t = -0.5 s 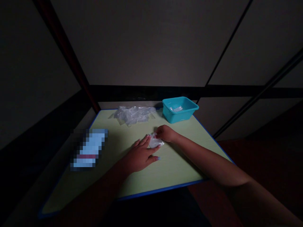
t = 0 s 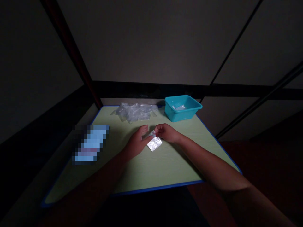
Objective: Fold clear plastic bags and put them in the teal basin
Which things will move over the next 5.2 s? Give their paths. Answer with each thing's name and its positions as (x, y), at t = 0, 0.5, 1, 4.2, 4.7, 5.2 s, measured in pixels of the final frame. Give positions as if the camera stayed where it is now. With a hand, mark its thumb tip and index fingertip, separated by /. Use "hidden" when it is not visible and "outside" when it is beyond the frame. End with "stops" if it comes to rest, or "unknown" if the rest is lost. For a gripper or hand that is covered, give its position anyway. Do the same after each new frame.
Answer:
small folded clear plastic bag: (154, 143) (149, 136) (148, 127) hidden (179, 106) (181, 107)
left hand: (154, 136)/(152, 127) (151, 133)/(150, 135) unknown
right hand: (153, 137)/(155, 135) (152, 134)/(155, 132) (152, 127)/(155, 128) unknown

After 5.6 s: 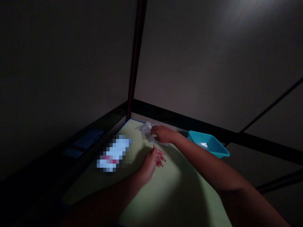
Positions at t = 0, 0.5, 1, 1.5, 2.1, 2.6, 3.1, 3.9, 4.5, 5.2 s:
pile of clear plastic bags: (149, 131) (157, 133) (158, 138) (161, 140) (158, 139) (159, 140) (162, 141) (160, 141) (156, 138) (158, 140)
large clear plastic bag: hidden hidden hidden hidden hidden hidden hidden (159, 146) (152, 138) (169, 162)
left hand: (157, 143)/(164, 155) (155, 141)/(165, 153) (156, 141)/(163, 153) (166, 156)/(164, 150) (158, 151)/(155, 140) (159, 148)/(159, 144) (154, 142)/(154, 135) (151, 135)/(151, 137) (151, 134)/(148, 139) (171, 156)/(163, 159)
right hand: (155, 139)/(149, 137) (148, 139)/(148, 135) (161, 140)/(158, 138) (168, 134)/(167, 132) (161, 143)/(156, 139) (170, 143)/(165, 133) (179, 131)/(178, 132) (170, 143)/(166, 156) (168, 134)/(169, 138) (180, 160)/(179, 165)

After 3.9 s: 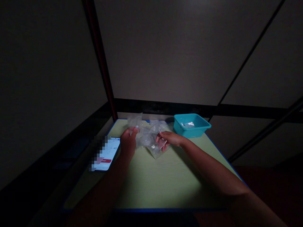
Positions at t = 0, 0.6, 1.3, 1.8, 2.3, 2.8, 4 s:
large clear plastic bag: (148, 136) (139, 131) (157, 146) (158, 159) (165, 171) (162, 172) (157, 176)
left hand: (137, 128)/(138, 130) (136, 127)/(135, 132) (157, 141)/(153, 145) (157, 142)/(155, 145) (166, 169)/(161, 162) (158, 154)/(155, 160) (153, 149)/(150, 145)
right hand: (157, 130)/(156, 143) (155, 123)/(157, 127) (164, 141)/(166, 146) (178, 155)/(181, 160) (183, 159)/(182, 150) (172, 171)/(167, 153) (181, 191)/(169, 156)

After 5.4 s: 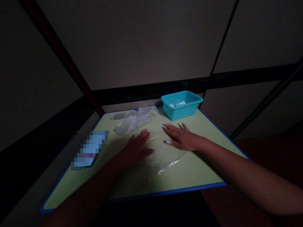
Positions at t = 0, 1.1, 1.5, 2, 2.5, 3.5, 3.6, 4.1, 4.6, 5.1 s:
large clear plastic bag: (159, 154) (155, 146) (157, 151) (160, 154) (160, 155) (158, 159) (157, 159) (158, 158) (153, 160) (153, 161)
left hand: (153, 150)/(150, 134) (160, 167)/(150, 168) (159, 149)/(156, 136) (158, 184)/(159, 142) (157, 158)/(148, 135) (163, 172)/(158, 140) (157, 172)/(153, 139) (162, 159)/(157, 134) (147, 143)/(138, 131) (151, 148)/(147, 135)
right hand: (167, 142)/(162, 127) (165, 146)/(163, 129) (161, 161)/(158, 136) (166, 163)/(160, 135) (170, 163)/(162, 137) (161, 170)/(155, 141) (162, 170)/(156, 140) (162, 161)/(157, 135) (163, 169)/(156, 141) (163, 174)/(155, 144)

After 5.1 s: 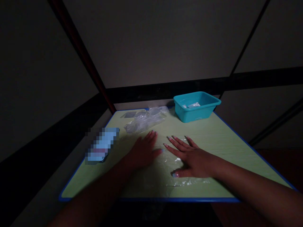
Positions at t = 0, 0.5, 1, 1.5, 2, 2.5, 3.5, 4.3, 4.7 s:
large clear plastic bag: (163, 163) (168, 164) (164, 162) (169, 155) (168, 151) (166, 155) (170, 156) (168, 156) (167, 156)
left hand: (161, 149)/(157, 135) (173, 166)/(168, 137) (166, 164)/(159, 135) (166, 163)/(164, 137) (163, 164)/(163, 138) (155, 191)/(162, 145) (156, 191)/(166, 147) (164, 169)/(165, 139) (164, 158)/(162, 136)
right hand: (175, 178)/(166, 146) (173, 176)/(166, 143) (182, 185)/(170, 146) (176, 159)/(170, 138) (175, 158)/(170, 137) (175, 164)/(170, 137) (185, 165)/(177, 133) (181, 166)/(174, 138) (180, 167)/(170, 139)

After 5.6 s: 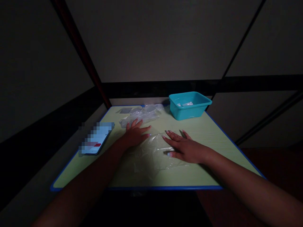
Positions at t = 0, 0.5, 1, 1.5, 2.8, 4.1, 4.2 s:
left hand: (149, 135)/(151, 128) (146, 130)/(145, 124) (144, 131)/(143, 123) (145, 131)/(144, 124) (144, 130)/(148, 127) (141, 123)/(146, 125) (143, 125)/(145, 127)
right hand: (168, 156)/(163, 137) (167, 163)/(160, 141) (168, 154)/(163, 136) (168, 158)/(162, 140) (170, 155)/(162, 139) unknown

